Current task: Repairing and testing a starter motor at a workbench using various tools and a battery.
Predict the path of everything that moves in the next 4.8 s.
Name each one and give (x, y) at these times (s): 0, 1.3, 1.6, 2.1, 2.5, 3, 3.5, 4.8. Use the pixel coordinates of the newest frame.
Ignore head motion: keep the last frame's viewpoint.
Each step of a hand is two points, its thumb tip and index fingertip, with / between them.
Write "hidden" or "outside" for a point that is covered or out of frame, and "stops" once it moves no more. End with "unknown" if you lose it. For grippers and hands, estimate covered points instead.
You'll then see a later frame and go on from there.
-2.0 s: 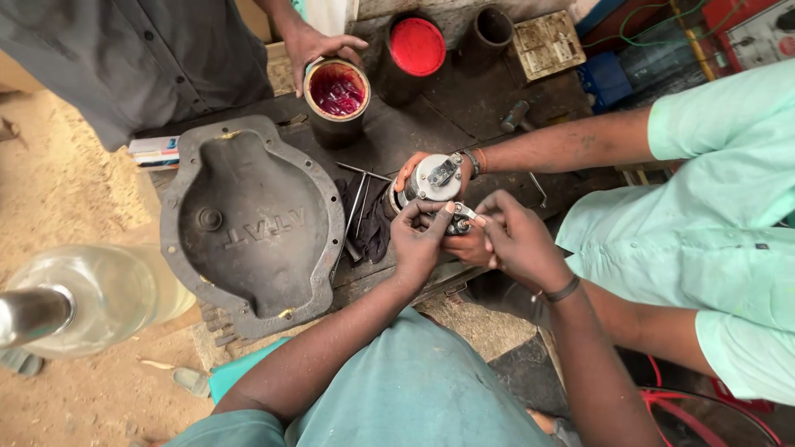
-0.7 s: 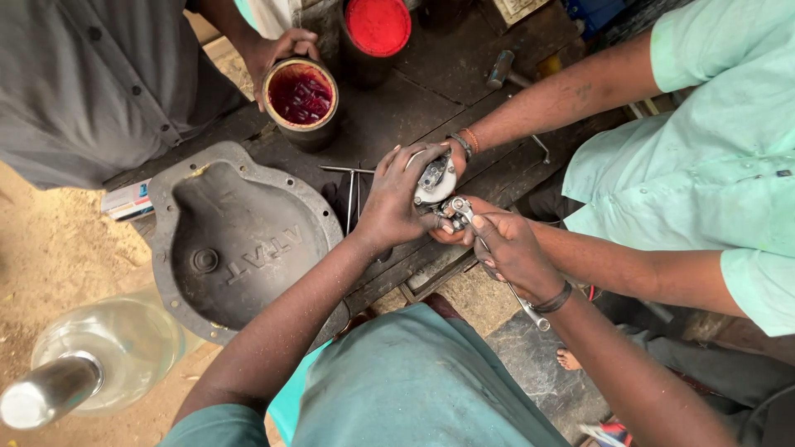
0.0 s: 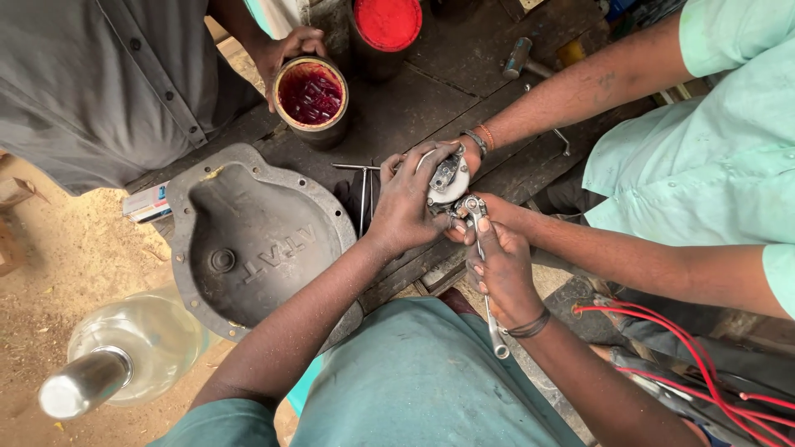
silver and black starter motor: (447, 189) (426, 200) (418, 185) (427, 179) (427, 179) (467, 182) (410, 74) (373, 96)
silver offset ring spanner: (487, 278) (486, 314) (475, 255) (388, 50) stops
left hand: (455, 225)/(452, 146) (439, 235)/(423, 158) (434, 223)/(390, 152) (424, 228)/(381, 190) (395, 270)/(392, 255) (458, 217)/(434, 132) (420, 164)/(419, 78) (400, 134)/(408, 162)
right hand: (480, 221)/(466, 247) (486, 315)/(485, 324) (470, 262)/(477, 267) (461, 202)/(463, 184) (470, 246)/(476, 232) (449, 225)/(472, 198) (428, 181)/(449, 163) (447, 155)/(435, 157)

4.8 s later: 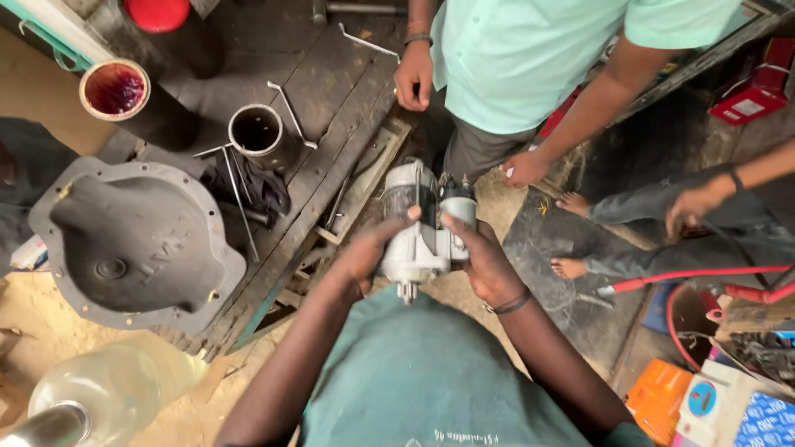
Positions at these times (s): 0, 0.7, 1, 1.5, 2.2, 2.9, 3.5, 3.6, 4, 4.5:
silver and black starter motor: (420, 227) (403, 232) (422, 198) (423, 177) (425, 168) (422, 157) stops
slim silver offset ring spanner: (369, 43) (369, 43) (369, 43) (452, 84) (460, 100) (460, 174) (456, 174) (457, 172) (462, 170) (463, 180)
left hand: (414, 219)/(421, 234) (408, 271)/(390, 267) (408, 218)/(406, 171) (415, 228)/(406, 192) (426, 209)/(406, 183) (424, 191)/(405, 171) (426, 187)/(410, 170) (429, 188)/(412, 171) (419, 186)/(413, 167) (423, 188)/(414, 164)
right hand: (454, 220)/(441, 222) (415, 239)/(413, 214) (435, 207)/(426, 194) (450, 127)/(450, 115) (453, 140)/(451, 135) (456, 203)/(456, 217) stops

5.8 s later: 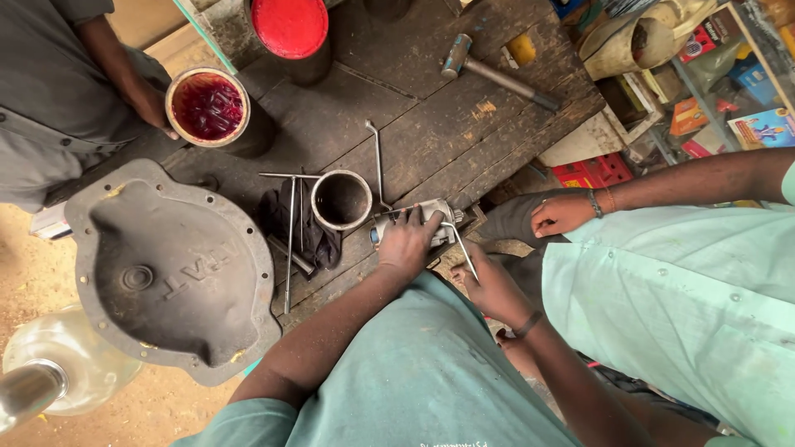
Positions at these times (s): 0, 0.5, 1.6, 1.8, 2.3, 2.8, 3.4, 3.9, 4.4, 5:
silver and black starter motor: (417, 225) (421, 234) (408, 264) (406, 268) (398, 271) (400, 271) (400, 267) (385, 265) (380, 253) (369, 235)
slim silver offset ring spanner: (466, 253) (467, 250) (447, 283) (444, 284) (435, 279) (436, 264) (431, 247) (437, 238) (437, 218) (445, 108)
left hand: (420, 238)/(434, 216) (423, 244)/(427, 218) (413, 274)/(413, 258) (410, 278)/(409, 261) (401, 281)/(402, 265) (405, 281)/(407, 264) (403, 278)/(404, 258) (389, 277)/(387, 255) (386, 271)/(377, 248) (368, 252)/(365, 225)
right hand: (463, 269)/(459, 239) (468, 273)/(474, 268) (442, 304)/(437, 289) (438, 306)/(434, 293) (440, 294)/(434, 283) (443, 270)/(426, 252) (424, 241)/(412, 229) (429, 221)/(433, 215) (437, 218)/(434, 213) (428, 311)/(428, 314)

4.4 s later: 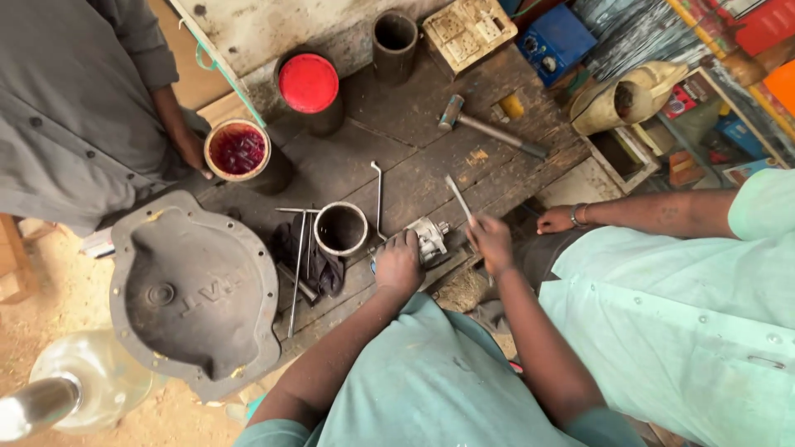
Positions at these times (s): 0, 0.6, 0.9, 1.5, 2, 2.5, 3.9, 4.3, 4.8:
silver and black starter motor: (412, 246) (419, 214) (451, 212) outside hidden hidden outside (686, 298) (689, 359)
slim silver offset ring spanner: (470, 221) (486, 116) (486, 116) (486, 116) (486, 116) (486, 116) (486, 116) (486, 116) hidden
left hand: (416, 264)/(411, 240) (401, 243)/(402, 218) (417, 238)/(411, 206) (428, 400)/(435, 358) outside/(419, 404) (437, 381)/(425, 339) (612, 235)/(601, 242) (576, 292)/(564, 296) (607, 323)/(604, 324)
right hand: (470, 221)/(468, 216) (447, 310)/(447, 313) (431, 433)/(427, 436) outside outside (515, 401)/(534, 355) (629, 244)/(617, 247) (594, 302)/(583, 302) (610, 348)/(603, 360)

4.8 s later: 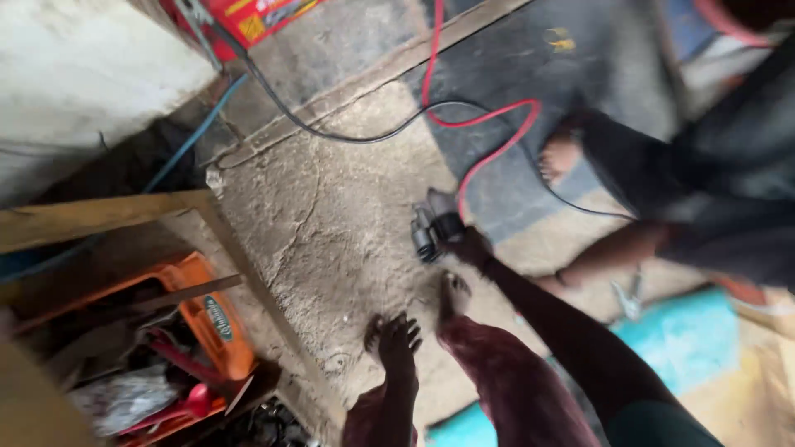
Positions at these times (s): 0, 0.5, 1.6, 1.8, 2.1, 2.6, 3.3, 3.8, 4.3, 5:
silver and black starter motor: (439, 225) (465, 193) (439, 222) (439, 222) (439, 222) (439, 222) (439, 222) (445, 201) (446, 209) (450, 217)
red jumper cable with clamp: (521, 266) (521, 266) (521, 266) (521, 266) (521, 266) (596, 230) (554, 242) (536, 246) (508, 303) (505, 234)
left hand: (407, 294)/(410, 290) (405, 210)/(417, 211) (381, 186)/(375, 178) (384, 179)/(388, 171) (501, 252)/(512, 221) (533, 270)/(551, 258) (484, 280)/(467, 278) (474, 207)/(442, 175) (472, 210)/(439, 185) (458, 196)/(438, 202)
right hand: (440, 244)/(460, 240) (459, 220)/(443, 195) (483, 240)/(465, 228) (491, 238)/(482, 232) (536, 240)/(529, 224) (552, 256)/(568, 187) (685, 226)/(685, 226) (556, 269)/(547, 235) (521, 320)/(508, 294) (524, 244)/(506, 216)

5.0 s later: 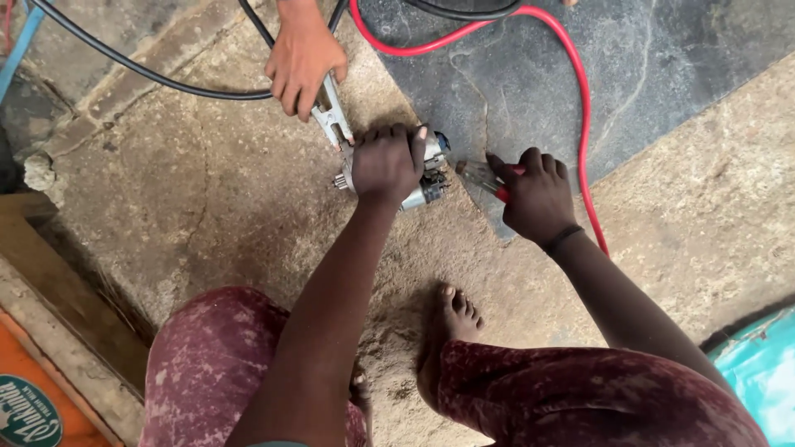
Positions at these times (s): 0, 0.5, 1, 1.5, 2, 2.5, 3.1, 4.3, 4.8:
silver and black starter motor: (395, 169) (389, 168) (383, 169) (376, 169) (395, 172) (416, 155) (435, 175) (423, 200) (413, 199)
red jumper cable with clamp: (491, 181) (481, 181) (474, 178) (468, 181) (483, 184) (525, 200) (536, 201) (530, 204) (527, 208)
left hand: (423, 134)/(397, 146) (423, 132)/(401, 147) (423, 133)/(401, 147) (423, 134)/(403, 149) (419, 138)/(396, 145) (429, 191)/(403, 113) (411, 228)/(416, 139) (427, 208)/(445, 177) (435, 200)/(438, 165)
right hand: (517, 194)/(491, 157) (511, 191)/(485, 161) (508, 189)/(482, 161) (503, 189)/(478, 163) (511, 199)/(490, 164) (519, 226)/(527, 184) (521, 229)/(530, 185) (510, 226)/(528, 186) (508, 231)/(525, 191)

